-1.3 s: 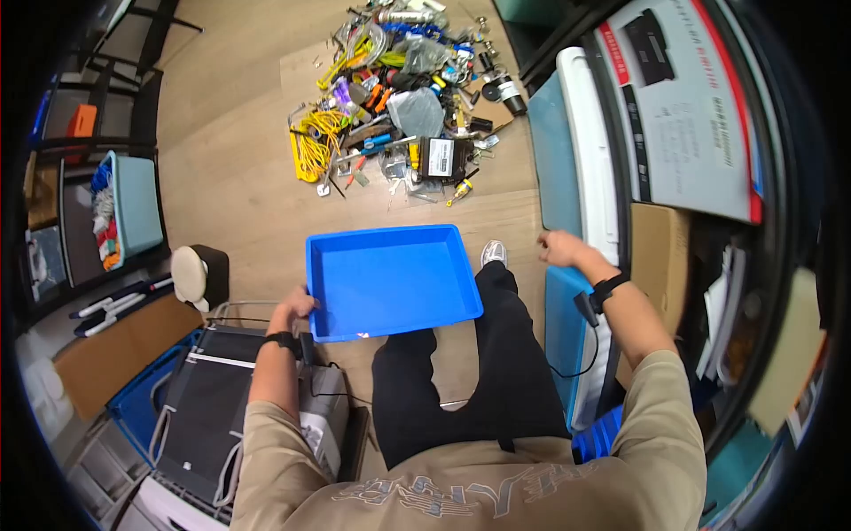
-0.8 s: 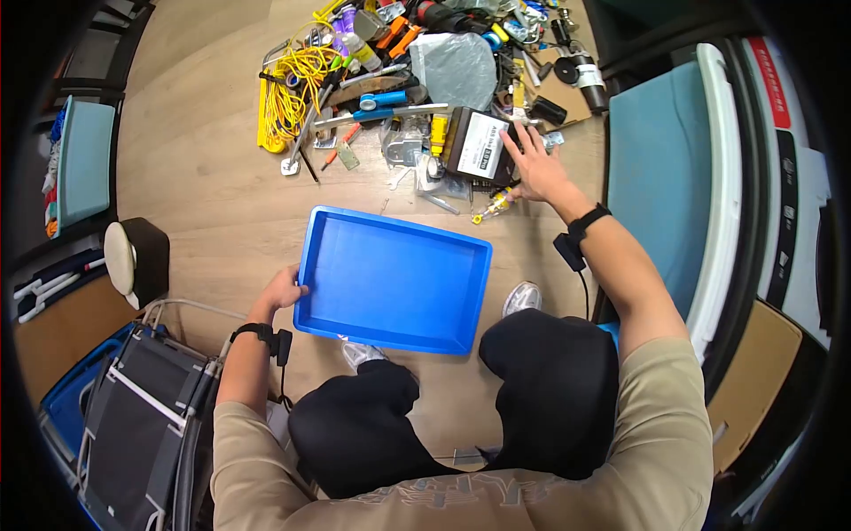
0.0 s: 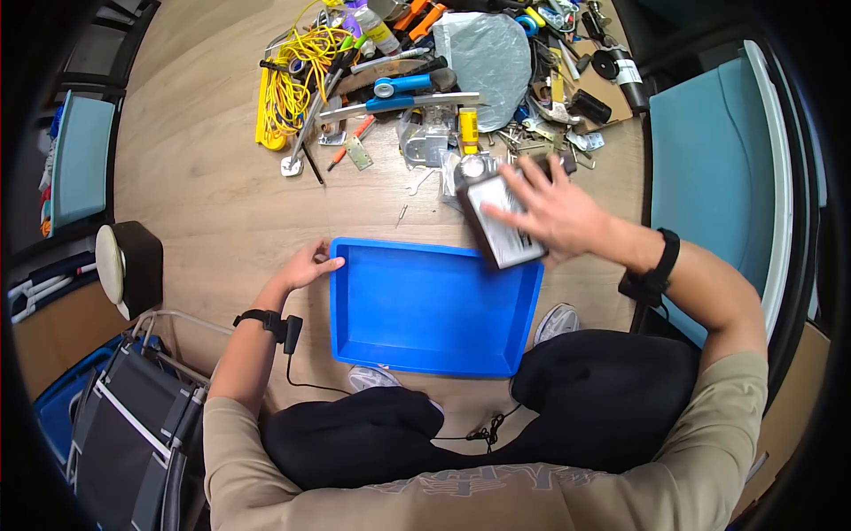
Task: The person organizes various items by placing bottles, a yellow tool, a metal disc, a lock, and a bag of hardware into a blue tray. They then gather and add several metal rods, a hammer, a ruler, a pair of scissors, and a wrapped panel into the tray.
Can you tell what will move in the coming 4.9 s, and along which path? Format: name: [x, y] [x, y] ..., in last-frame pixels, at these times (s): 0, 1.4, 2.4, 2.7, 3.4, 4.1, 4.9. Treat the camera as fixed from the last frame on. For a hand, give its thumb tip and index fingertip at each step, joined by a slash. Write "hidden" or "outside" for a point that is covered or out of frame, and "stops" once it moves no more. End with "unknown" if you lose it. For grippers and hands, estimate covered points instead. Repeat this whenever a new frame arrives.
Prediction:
square dark resin bottle: [508, 216] [489, 326] stops
small black cylinder: [590, 108] [567, 151] [531, 252] [517, 282] stops
yellow screwdriver bit set: [533, 219] [533, 219] [533, 219] [522, 225] [444, 296] stops
black metal disc: [605, 64] [605, 64] [605, 64] [605, 64] [605, 64] [602, 67] [458, 309]
left hand: [343, 261]/[334, 249] [394, 233]/[375, 223] [397, 229]/[377, 219] [396, 231]/[376, 219] [392, 225]/[377, 219] stops
right hand: [554, 265]/[484, 206] [572, 144]/[562, 117] [516, 304]/[514, 284] [526, 225]/[523, 215] [463, 273]/[459, 269] [603, 89]/[606, 75] [488, 288]/[484, 289]

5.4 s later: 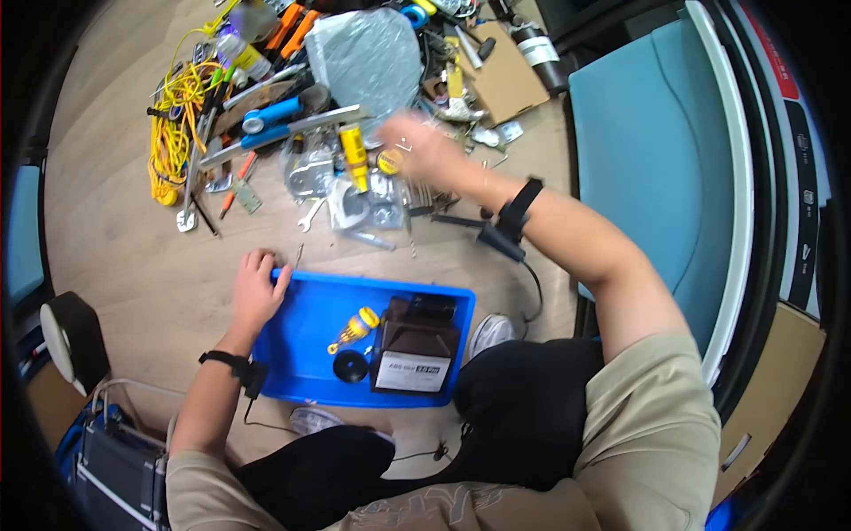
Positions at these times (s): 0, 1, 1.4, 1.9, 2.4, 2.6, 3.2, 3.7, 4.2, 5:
round brown bottle with white label: [540, 56] [534, 51] [545, 58] [525, 91] [337, 327] [328, 341] [320, 332] stops
yellow glue tube: [354, 155] [354, 155] [354, 155] [348, 153] [282, 332] [283, 359] [274, 367] stops
clear bag of hardware: [366, 204] [366, 204] [366, 204] [366, 204] [366, 204] [366, 204] [356, 205] [361, 207] [365, 348] [364, 351]
small silver wrench: [310, 215] [310, 215] [310, 215] [310, 215] [310, 215] [310, 215] [310, 215] [314, 211] [326, 222] hidden
left hand: [288, 267]/[274, 264] [290, 267]/[274, 260] [308, 243]/[289, 219] [359, 174]/[355, 146] [289, 348]/[290, 319] [288, 367]/[291, 344] [295, 270]/[287, 261] [322, 241]/[303, 221] [321, 242]/[305, 239] [303, 294]/[288, 283]
right hand: [389, 149]/[382, 136] [530, 71]/[557, 52] [542, 73]/[568, 59] [556, 100]/[541, 81] [365, 345]/[342, 302] [357, 350]/[328, 326] [366, 248]/[347, 184] [386, 209]/[365, 194] [391, 355]/[363, 328] [373, 236]/[367, 232]

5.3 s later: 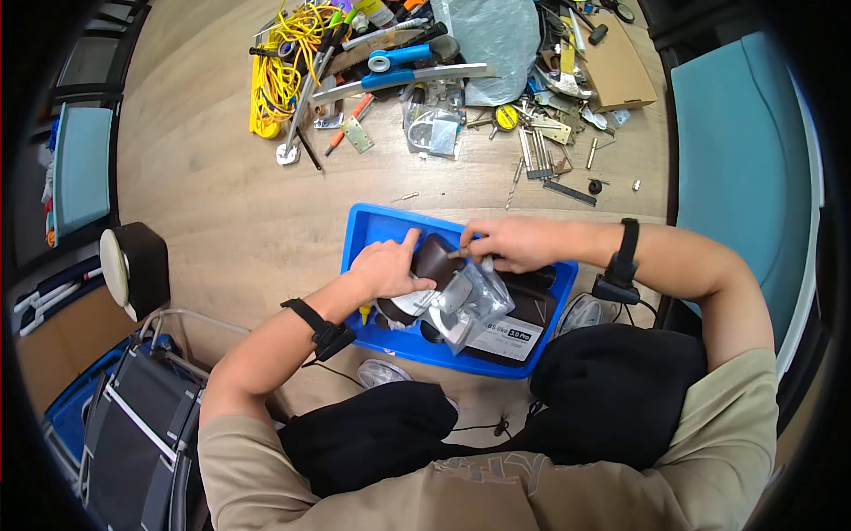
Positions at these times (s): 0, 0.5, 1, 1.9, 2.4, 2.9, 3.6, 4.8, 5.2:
slim clear plastic tube: [464, 252] [481, 255] stops
bunch of metal rods: [535, 150] [530, 147] [513, 186] [540, 188] [554, 277] [537, 267] stops
left hand: [434, 288]/[413, 236] [422, 216]/[409, 205] [434, 196]/[435, 189] [519, 225]/[516, 224] [517, 237]/[507, 220] [513, 231]/[512, 220] [513, 212]/[509, 201] [517, 181]/[514, 176] [444, 266]/[446, 255]
right hand: [500, 268]/[473, 263] [524, 194]/[516, 156] [528, 198]/[527, 170] [559, 192]/[556, 175] [578, 278]/[567, 274] [577, 209]/[589, 207] [556, 227]/[554, 217] [552, 157]/[581, 128] [540, 134]/[583, 110]

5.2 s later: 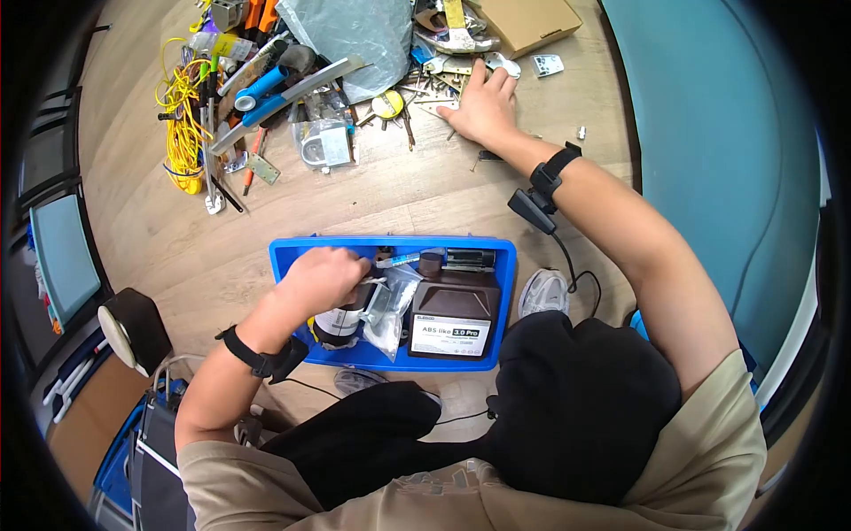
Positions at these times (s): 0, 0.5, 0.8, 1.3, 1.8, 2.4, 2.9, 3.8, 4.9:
bunch of metal hinges and plates: [452, 96] [462, 89] [459, 89] [448, 97] [439, 93] [442, 87] [447, 121] [361, 259] [371, 257]
left hand: [353, 287]/[352, 275] [338, 265]/[342, 256] [414, 169]/[393, 156] [432, 98]/[422, 106] [415, 86]/[433, 96] [419, 81]/[417, 90] [422, 120]/[423, 119] [311, 273]/[307, 269] [335, 155]/[304, 119]
right hand: [439, 108]/[486, 64] [458, 90]/[508, 52] [452, 96]/[500, 59] [446, 68]/[461, 88] [445, 72]/[468, 71] [443, 67]/[446, 64] [455, 108]/[454, 99] [407, 287]/[381, 259] [458, 130]/[452, 107]

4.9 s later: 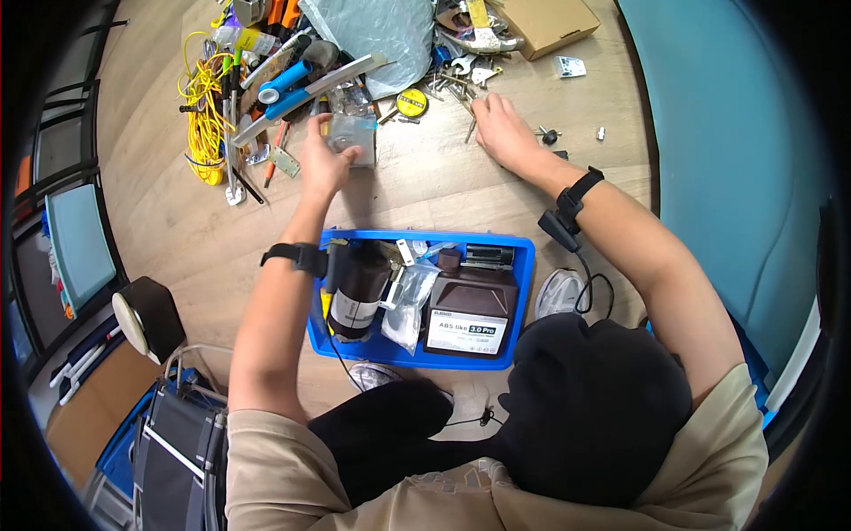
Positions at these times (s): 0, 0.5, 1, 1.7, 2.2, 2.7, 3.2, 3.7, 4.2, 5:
padlock in clear bag: [350, 139] [395, 288] stops
small blue-white packet: [570, 66] [570, 66] [570, 66] [570, 66] [566, 66] [552, 109] [540, 161] [536, 158] [472, 279] [495, 268]
dark flat metal strip: [531, 159] [531, 159] [531, 159] [531, 159] [531, 159] [531, 159] [521, 162] [517, 166] [431, 282] hidden
brass hinge: hidden [359, 150] [362, 162] [370, 155] [373, 156] [379, 163] [385, 168] [383, 171] [410, 268] [414, 271]
left hand: [357, 150]/[327, 113] [388, 308]/[400, 288] [375, 187]/[360, 155] [391, 203]/[397, 195] [362, 181]/[363, 168] [359, 170]/[361, 142] [371, 173]/[372, 132] [373, 186]/[367, 173] [402, 279]/[399, 266] [343, 167]/[329, 151]
right hand: [479, 128]/[473, 106] [485, 137]/[479, 123] [462, 196]/[454, 181] [561, 99]/[574, 83] [570, 74]/[575, 66] [548, 118]/[545, 91] [538, 176]/[530, 156] [539, 173]/[528, 153] [475, 287]/[444, 268] [460, 265]/[439, 246]

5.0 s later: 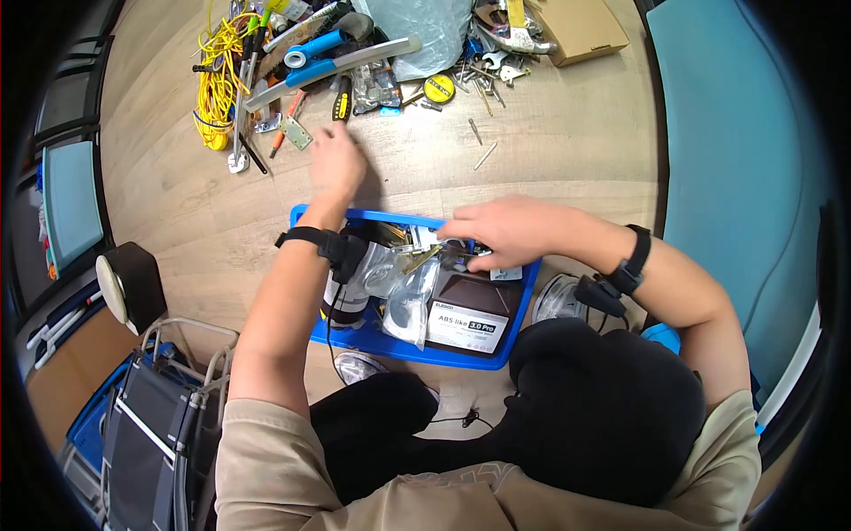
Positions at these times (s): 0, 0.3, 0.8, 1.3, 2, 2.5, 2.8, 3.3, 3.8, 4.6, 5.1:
blue-handled metal squeegee: [318, 64] [318, 64] [318, 64] [318, 64] [327, 63] [323, 112] [324, 248] [310, 261] [317, 267] stops
yellow-handled claw hammer: [515, 13] [515, 13] [515, 13] [515, 13] hidden hidden hidden [549, 53] [514, 170] [422, 216] [442, 189]
bunch of dark wrenches and hand tools: hidden outside outside outside outside outside outside [540, 26] [528, 102] [370, 305] [387, 291]
left hand: [358, 145]/[345, 127] [324, 156]/[321, 147] [380, 177]/[366, 164] [370, 267]/[365, 252] [321, 81]/[317, 26] [320, 125]/[308, 71] [334, 274]/[309, 215] [316, 279]/[296, 264] [270, 266]/[265, 257] [373, 352]/[355, 312] [385, 347]/[372, 318]
right hand: [474, 256]/[454, 234] [482, 140]/[477, 103] [456, 110]/[469, 60] [467, 10]/outside outside outside outside [523, 34]/[544, 32] [532, 150]/[518, 127] [384, 299]/[365, 291] [477, 210]/[462, 171]

